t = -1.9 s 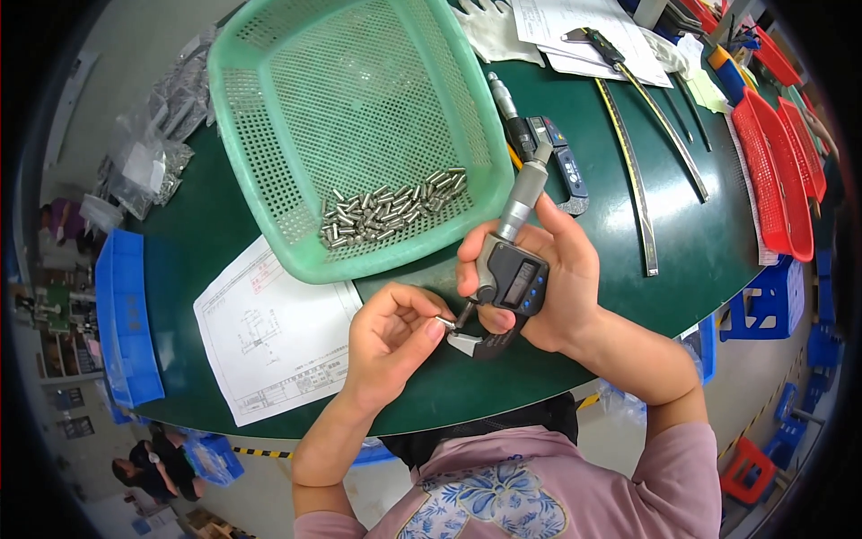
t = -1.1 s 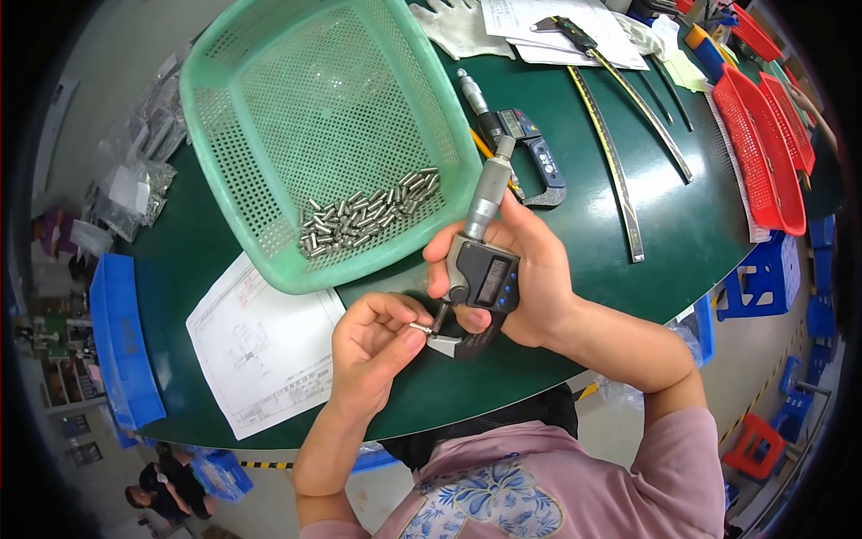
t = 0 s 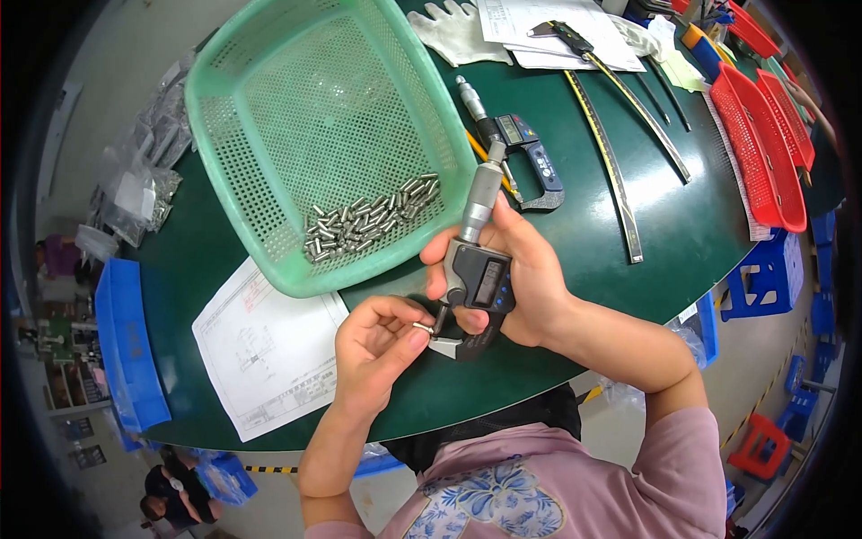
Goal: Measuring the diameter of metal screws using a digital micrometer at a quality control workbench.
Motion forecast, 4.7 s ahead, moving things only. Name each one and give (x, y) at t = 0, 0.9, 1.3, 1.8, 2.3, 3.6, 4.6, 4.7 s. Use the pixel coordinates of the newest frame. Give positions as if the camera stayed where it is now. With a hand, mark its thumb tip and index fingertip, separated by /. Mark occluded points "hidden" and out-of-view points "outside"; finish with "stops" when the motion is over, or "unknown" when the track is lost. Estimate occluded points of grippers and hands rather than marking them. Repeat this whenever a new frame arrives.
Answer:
small metal screw: (423, 326) (373, 293) hidden hidden hidden hidden hidden hidden
small metal screw: hidden hidden hidden (367, 253) (426, 331) (426, 332) hidden hidden
left hand: (422, 335)/(413, 315) (370, 295)/(366, 279) (404, 192)/(409, 178) (361, 248)/(349, 242) (423, 334)/(411, 322) (424, 342)/(419, 321) (374, 191)/(378, 170) (384, 191)/(389, 172)

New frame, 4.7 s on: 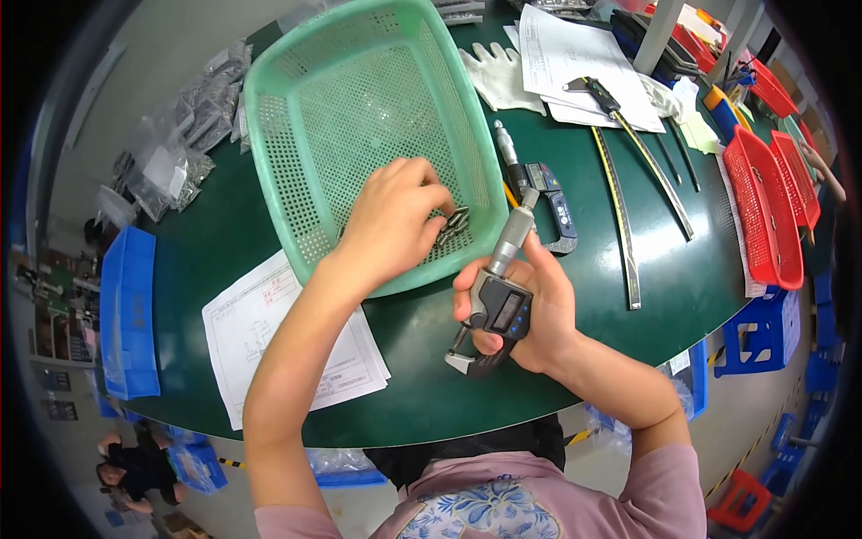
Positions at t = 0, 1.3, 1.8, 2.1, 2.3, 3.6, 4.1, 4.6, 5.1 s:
grey and black digital micrometer: (498, 299) (501, 302) (496, 303) (494, 302) (495, 300) (508, 297) (509, 289) (469, 291) (468, 286)
left hand: (420, 215)/(428, 198) (437, 354)/(430, 340) (435, 354)/(430, 339) (434, 355)/(431, 339) (437, 355)/(432, 336) (334, 253)/(340, 252) (347, 237)/(346, 241) (331, 249)/(323, 241) (397, 326)/(398, 317)
right hand: (535, 227)/(464, 284) (537, 228)/(471, 287) (529, 229)/(465, 290) (530, 230)/(457, 286) (528, 229)/(460, 285) (545, 226)/(474, 282) (543, 219)/(477, 272) (494, 228)/(439, 276) (493, 227)/(441, 274)

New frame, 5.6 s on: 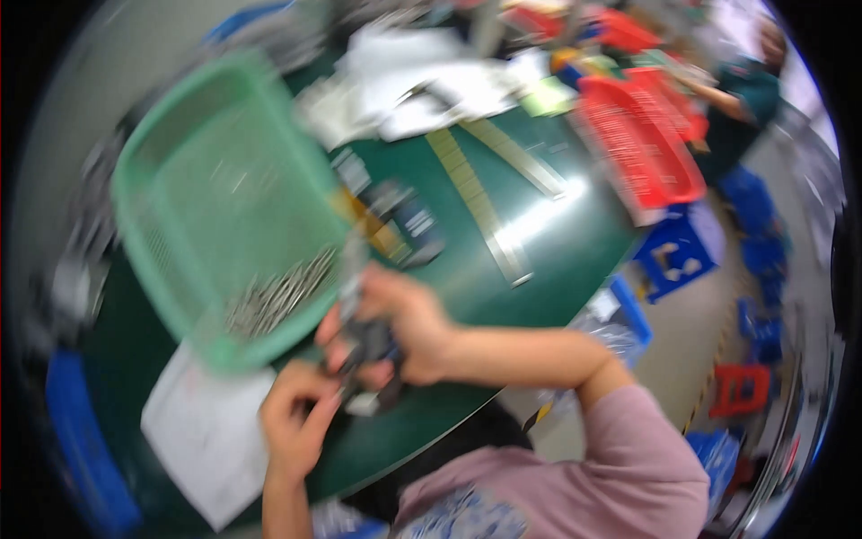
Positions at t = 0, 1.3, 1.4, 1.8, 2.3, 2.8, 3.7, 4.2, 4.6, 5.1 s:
grey and black digital micrometer: (366, 337) (360, 350) (360, 351) (365, 347) (360, 345) (368, 345) (360, 366) (302, 459) (262, 499) (365, 380)
small metal screw: hidden (347, 408) (347, 408) (345, 408) (340, 405) (346, 401) (299, 431) (363, 511) (234, 512) (348, 433)
left hand: (332, 399)/(327, 396) (340, 411)/(331, 400) (340, 413)/(331, 400) (343, 415)/(333, 403) (342, 411)/(330, 392) (347, 403)/(336, 391) (309, 437)/(290, 423) (359, 506)/(343, 509) (236, 517)/(225, 510) (348, 434)/(329, 437)
right hand: (369, 268)/(327, 333) (361, 270)/(326, 350) (362, 269)/(325, 348) (363, 276)/(329, 347) (356, 270)/(328, 345) (375, 264)/(332, 342) (348, 278)/(322, 356) (294, 464)/(276, 397) (298, 522)/(254, 476) (358, 345)/(324, 346)

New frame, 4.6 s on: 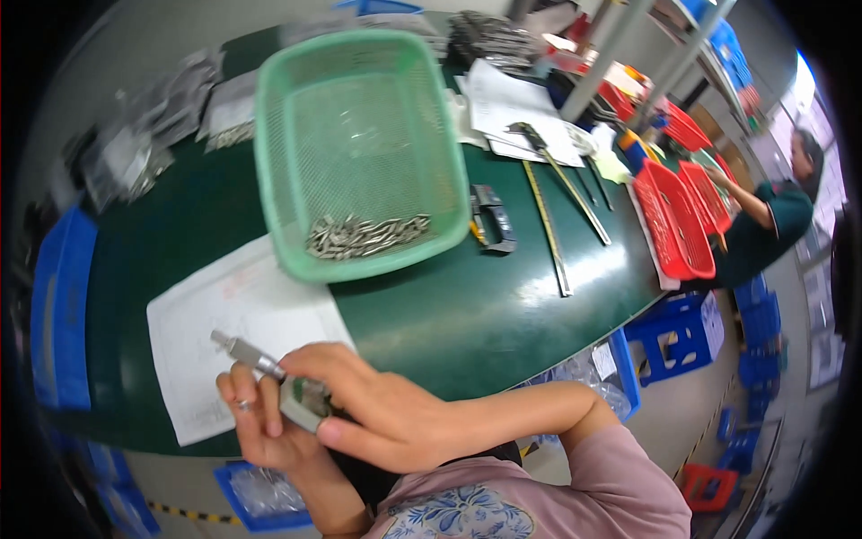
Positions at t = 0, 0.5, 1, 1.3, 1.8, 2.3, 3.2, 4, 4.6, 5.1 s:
grey and black digital micrometer: (302, 392) (445, 319) (506, 264) (463, 274) (472, 280) (470, 278) (464, 282) stops
small metal screw: (245, 403) (460, 327) (429, 310) (417, 303) (429, 330) (426, 329) (415, 334) stops
left hand: (247, 408)/(235, 398) (452, 335)/(440, 328) (460, 286)/(453, 276) (414, 306)/(410, 296) (425, 333)/(420, 322) (422, 333)/(419, 322) (412, 330)/(407, 321) (414, 335)/(411, 314) stops
right hand: (331, 429)/(305, 365) (462, 280)/(418, 279) (527, 213)/(492, 233) (489, 215)/(444, 254) (489, 228)/(447, 264) (489, 223)/(444, 265) (484, 223)/(434, 270) stops

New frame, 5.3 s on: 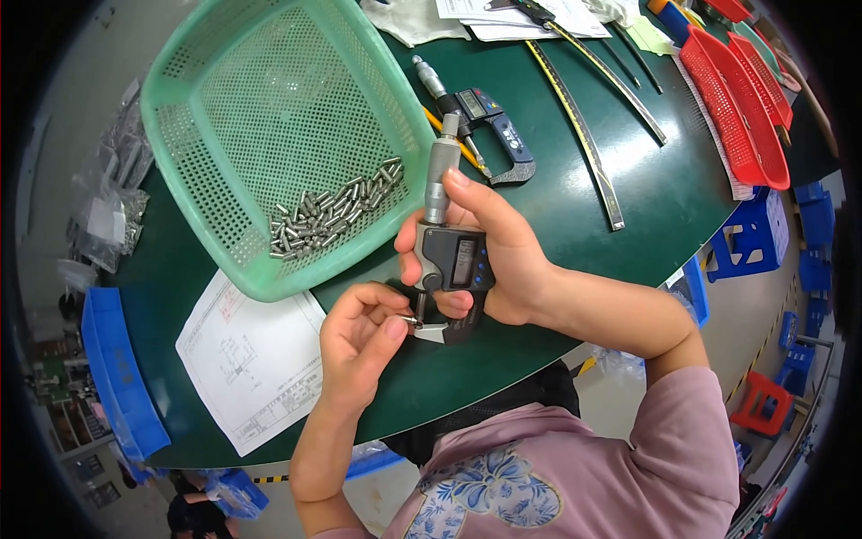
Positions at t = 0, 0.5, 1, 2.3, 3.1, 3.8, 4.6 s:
grey and black digital micrometer: (448, 253) (450, 248) (452, 250) (478, 240) (496, 234) (499, 235) (471, 255)
small metal screw: (407, 319) (406, 315) (408, 315) (437, 311) (460, 306) (452, 314) (443, 323)
left hand: (403, 323)/(398, 302) (404, 321)/(395, 299) (409, 322)/(402, 296) (427, 315)/(422, 300) (452, 315)/(444, 300) unknown
right hand: (459, 165)/(410, 244) (463, 165)/(407, 237) (462, 164)/(413, 243) (500, 143)/(445, 228) (512, 147)/(466, 220) (513, 146)/(472, 211) (490, 162)/(430, 244)

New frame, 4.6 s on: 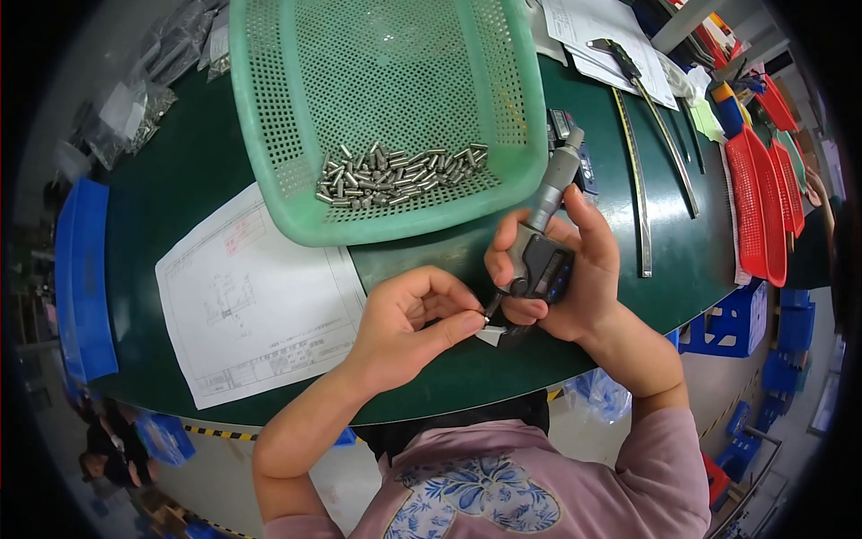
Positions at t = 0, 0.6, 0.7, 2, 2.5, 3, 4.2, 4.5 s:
grey and black digital micrometer: (537, 259) (524, 262) (525, 260) (522, 260) (520, 254) (517, 260) (528, 256) (524, 254)
small metal screw: (483, 318) (462, 318) (463, 316) (459, 315) (455, 309) hidden hidden hidden
small metal screw: hidden hidden hidden hidden hidden hidden (459, 314) (440, 301)
left hand: (475, 321)/(469, 303) (461, 325)/(456, 302) (460, 324)/(456, 301) (454, 321)/(449, 298) (441, 306)/(436, 289) (354, 160)/(355, 150) (455, 320)/(449, 305) (434, 308)/(430, 295)
right hand: (576, 182)/(505, 237) (558, 179)/(488, 244) (560, 179)/(489, 244) (558, 177)/(484, 244) (558, 174)/(487, 235) (558, 178)/(480, 242) (564, 172)/(491, 238) (564, 173)/(489, 231)

